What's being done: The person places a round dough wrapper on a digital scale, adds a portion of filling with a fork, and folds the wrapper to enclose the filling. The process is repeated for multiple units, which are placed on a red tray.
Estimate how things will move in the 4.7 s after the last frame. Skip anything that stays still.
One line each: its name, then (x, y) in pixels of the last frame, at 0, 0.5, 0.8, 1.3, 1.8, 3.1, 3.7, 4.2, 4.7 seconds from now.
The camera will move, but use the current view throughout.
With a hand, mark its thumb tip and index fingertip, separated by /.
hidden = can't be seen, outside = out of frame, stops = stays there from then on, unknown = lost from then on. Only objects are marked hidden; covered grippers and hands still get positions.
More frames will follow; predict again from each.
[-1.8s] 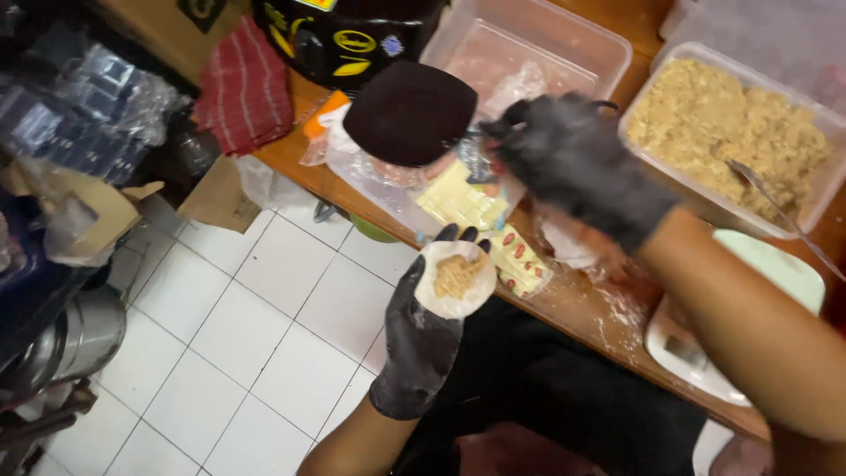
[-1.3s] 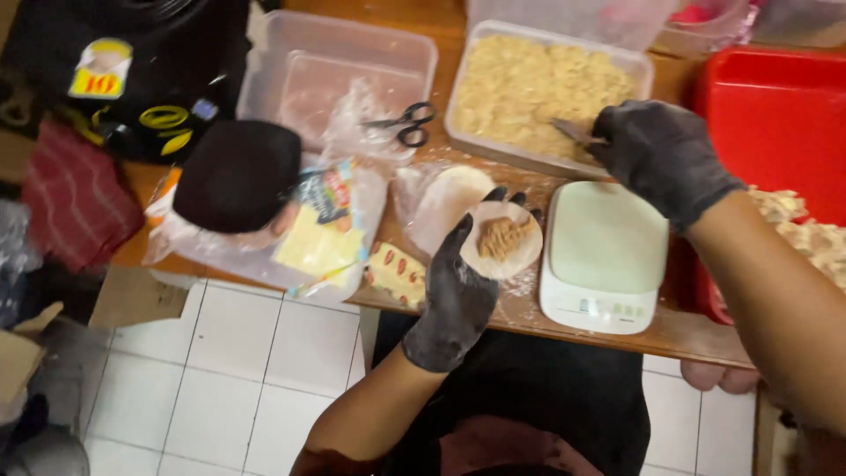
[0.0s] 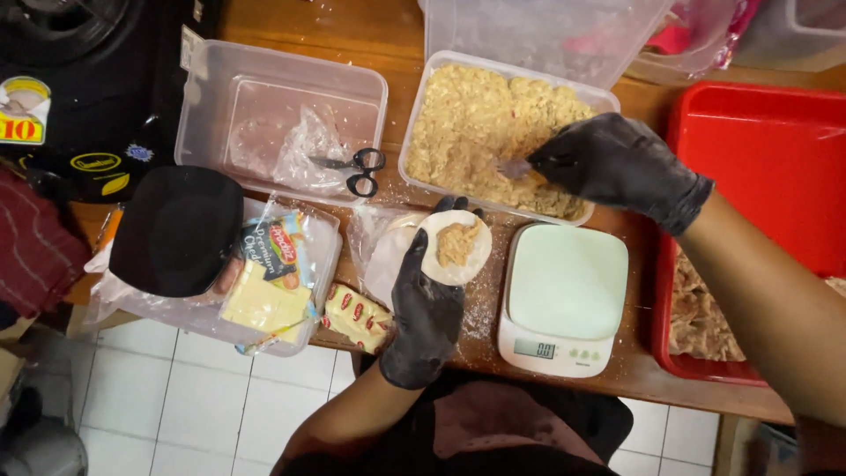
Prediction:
metal fork: (531, 165) (592, 187) (560, 308) (601, 359) (621, 367) (702, 382) (609, 329) (623, 312) (535, 187)
round dough wrapper with filling: (455, 246) (482, 250) (511, 271) (507, 286) (530, 292) (572, 342) (557, 293) (574, 300) (573, 297)
left hand: (421, 213)/(437, 201) (444, 244)/(480, 217) (472, 266)/(503, 234) (469, 292)/(505, 252) (497, 285)/(540, 264) (555, 318)/(598, 312) (547, 272)/(578, 259) (457, 300)/(472, 251) (427, 265)/(445, 208)
right hand: (538, 170)/(538, 164) (605, 197)/(598, 173) (578, 313)/(557, 284) (641, 388)/(597, 341) (666, 410)/(625, 350) (704, 395)/(709, 368) (588, 322)/(596, 303) (625, 325)/(628, 300) (541, 168)/(576, 190)

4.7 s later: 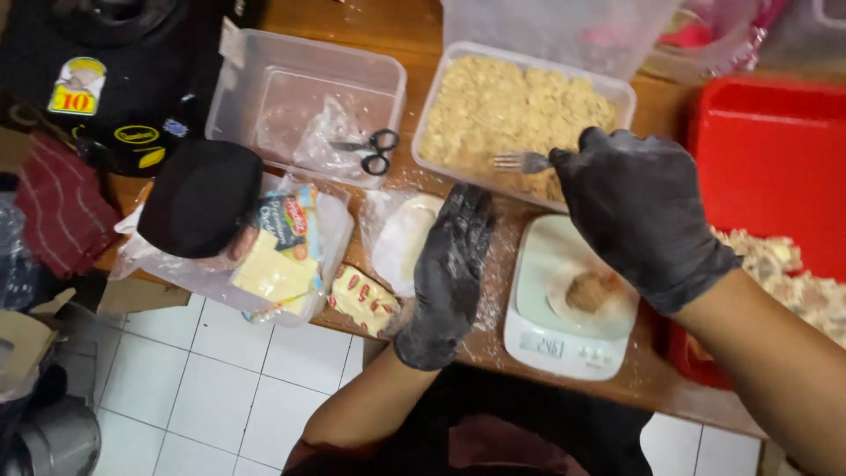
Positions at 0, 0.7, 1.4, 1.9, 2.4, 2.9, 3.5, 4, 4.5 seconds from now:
metal fork: (549, 161) (510, 155) (503, 143) (650, 205) (620, 321) (639, 340) (677, 339) stops
round dough wrapper with filling: (588, 292) (588, 292) (588, 292) (588, 292) (588, 292) (588, 292) (616, 297) (622, 300) (623, 304)
left hand: (437, 242)/(458, 190) (431, 211)/(457, 183) (438, 255)/(458, 219) (458, 268)/(482, 231) (499, 291)/(518, 244) (505, 301)/(516, 251) (557, 289)/(579, 257) (583, 282)/(615, 273) (579, 281)/(597, 267)
right hand: (557, 150)/(593, 175) (518, 163)/(527, 163) (508, 149)/(506, 136) (668, 227)/(671, 208) (632, 361)/(629, 322) (662, 409)/(651, 344) (703, 384)/(690, 345) (704, 380)/(685, 337) (713, 381)/(688, 343)

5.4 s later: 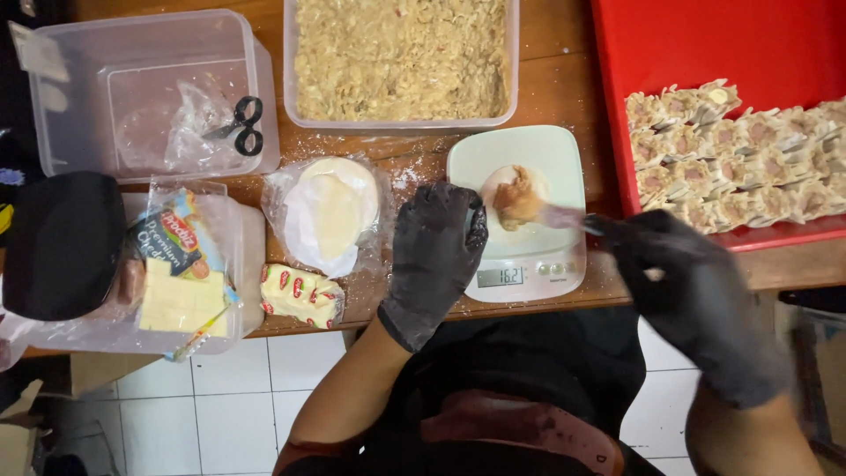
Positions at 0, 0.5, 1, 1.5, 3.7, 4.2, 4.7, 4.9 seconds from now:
metal fork: (582, 221) (600, 218) (581, 219) (625, 189) (640, 183) (617, 204) (583, 229) (587, 234)
round dough wrapper with filling: (516, 200) (522, 203) (525, 204) (550, 192) (543, 204) stops
right hand: (621, 250)/(594, 219) (655, 250)/(608, 210) (623, 239)/(597, 217) (685, 207)/(647, 179) (698, 201)/(684, 180) (658, 242)/(649, 222) (623, 276)/(605, 251) (637, 295)/(620, 253)

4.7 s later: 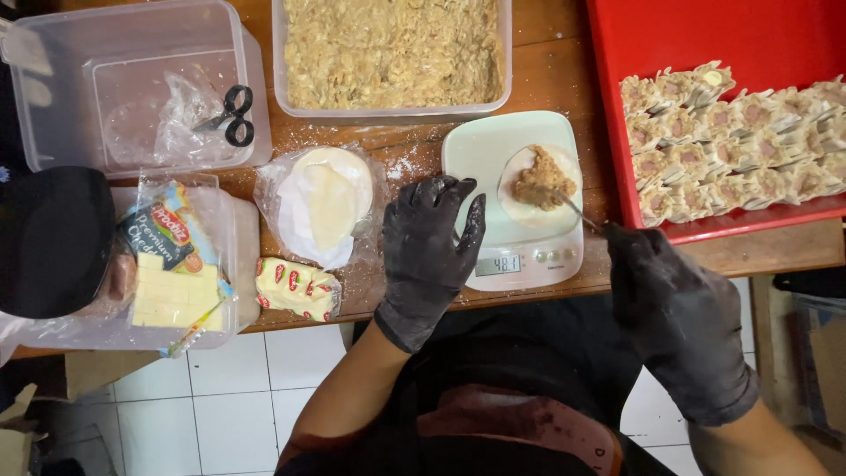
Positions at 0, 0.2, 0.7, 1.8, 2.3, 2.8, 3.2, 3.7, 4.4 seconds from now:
metal fork: (582, 214) (585, 219) (581, 233) (643, 211) (586, 177) (607, 199) (610, 247) (620, 244) (617, 235)
round dough wrapper with filling: (539, 184) (539, 184) (539, 184) (539, 184) (554, 196) (553, 213) (563, 252) (540, 215) (504, 199)
left hand: (476, 201)/(473, 183) (482, 198)/(476, 181) (488, 200)/(485, 180) (499, 212)/(493, 200) (501, 225)/(497, 216) (557, 293)/(556, 284) (516, 258)/(554, 239) (494, 227)/(508, 198) (465, 208)/(492, 180)
right hand: (622, 260)/(603, 235) (637, 279)/(619, 237) (619, 306)/(598, 243) (652, 233)/(655, 225) (597, 206)/(597, 179) (593, 234)/(601, 218) (597, 281)/(605, 259) (654, 283)/(641, 275) (649, 259)/(634, 223)

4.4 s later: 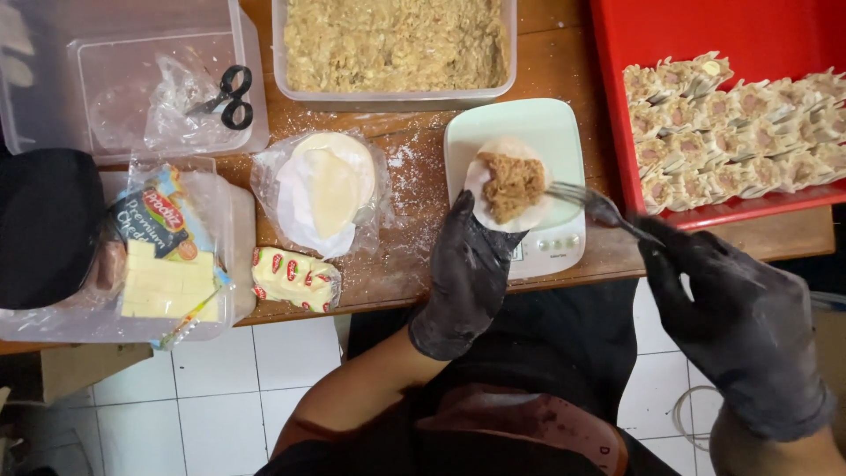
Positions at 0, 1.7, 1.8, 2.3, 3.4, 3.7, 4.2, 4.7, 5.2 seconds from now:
metal fork: (621, 221) (573, 225) (576, 226) (587, 217) (580, 214) (583, 210) (581, 224) (587, 213) (586, 214)
round dough wrapper with filling: (509, 185) (517, 197) (513, 199) (501, 185) (514, 192) (513, 192) (519, 204) (502, 183) (487, 183)
left hand: (467, 197)/(493, 170) (484, 195)/(509, 173) (476, 191)/(507, 166) (471, 199)/(487, 169) (476, 192)/(502, 163) (476, 195)/(502, 167) (486, 205)/(513, 181) (465, 183)/(501, 159) (451, 191)/(486, 166)
right hand: (653, 244)/(638, 208) (615, 233)/(606, 232) (606, 243)/(589, 210) (618, 240)/(612, 216) (622, 209)/(608, 210) (650, 201)/(590, 198) (620, 217)/(587, 203) (631, 218)/(604, 206) (620, 224)/(598, 206)

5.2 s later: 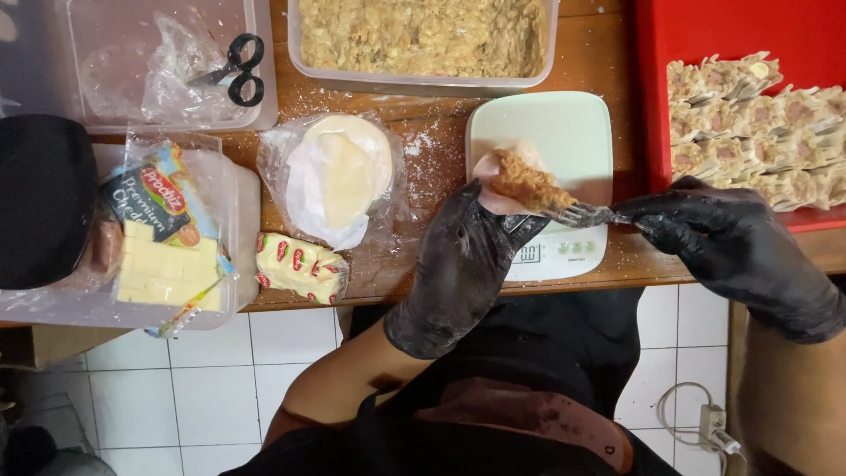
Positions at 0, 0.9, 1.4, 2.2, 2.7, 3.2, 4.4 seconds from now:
metal fork: (612, 216) (567, 226) (586, 207) (487, 24) (559, 139) (577, 198) (611, 167)
round dough wrapper with filling: (518, 180) (497, 177) (497, 183) (481, 197) (482, 195) (486, 188) (510, 196)
left hand: (474, 183)/(513, 159) (453, 184)/(489, 158) (456, 183)/(487, 152) (435, 184)/(469, 163) (432, 174)/(472, 154) (439, 184)/(452, 171) (465, 181)/(501, 158)
right hand: (648, 229)/(626, 208) (589, 238)/(573, 219) (610, 220)/(591, 205) (519, 27)/(500, 14) (609, 142)/(570, 127) (649, 209)/(593, 180) (636, 179)/(626, 163)

